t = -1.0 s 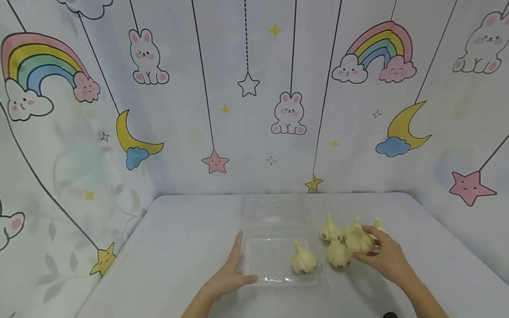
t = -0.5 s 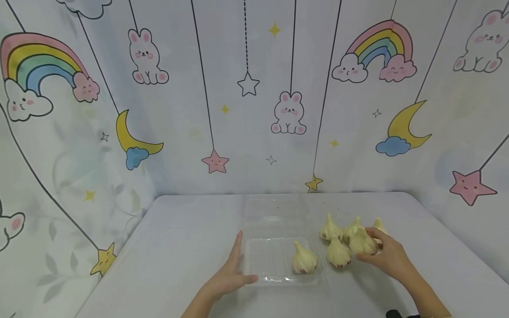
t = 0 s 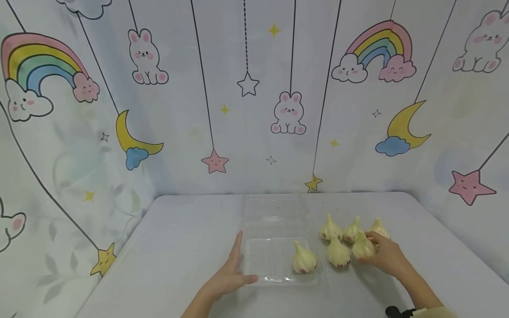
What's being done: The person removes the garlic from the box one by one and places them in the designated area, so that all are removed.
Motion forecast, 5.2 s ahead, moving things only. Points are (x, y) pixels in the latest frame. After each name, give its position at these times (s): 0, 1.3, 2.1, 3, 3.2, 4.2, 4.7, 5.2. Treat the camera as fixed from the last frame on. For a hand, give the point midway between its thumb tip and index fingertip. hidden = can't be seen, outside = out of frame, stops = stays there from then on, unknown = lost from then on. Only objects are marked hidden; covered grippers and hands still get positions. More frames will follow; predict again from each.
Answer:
right hand: (363, 248) (363, 247) (362, 237) (334, 239) (328, 241) (301, 250) (292, 256) (288, 256)

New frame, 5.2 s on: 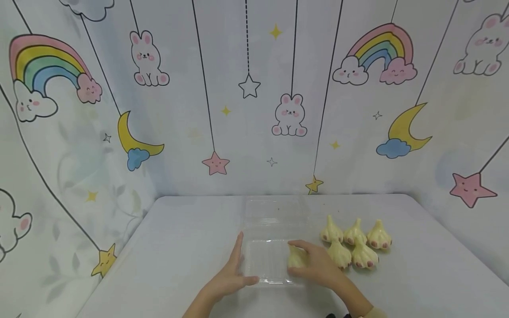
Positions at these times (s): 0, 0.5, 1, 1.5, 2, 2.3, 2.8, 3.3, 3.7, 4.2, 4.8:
pale yellow garlic bulb: (297, 259) (296, 257) (295, 256) (301, 251) (311, 244) (318, 239) (333, 235) (354, 236) (368, 238) (379, 240) (392, 245)
right hand: (289, 258) (292, 256) (292, 253) (298, 247) (309, 241) (317, 236) (334, 232) (354, 232) (368, 236) (381, 239) (393, 243)

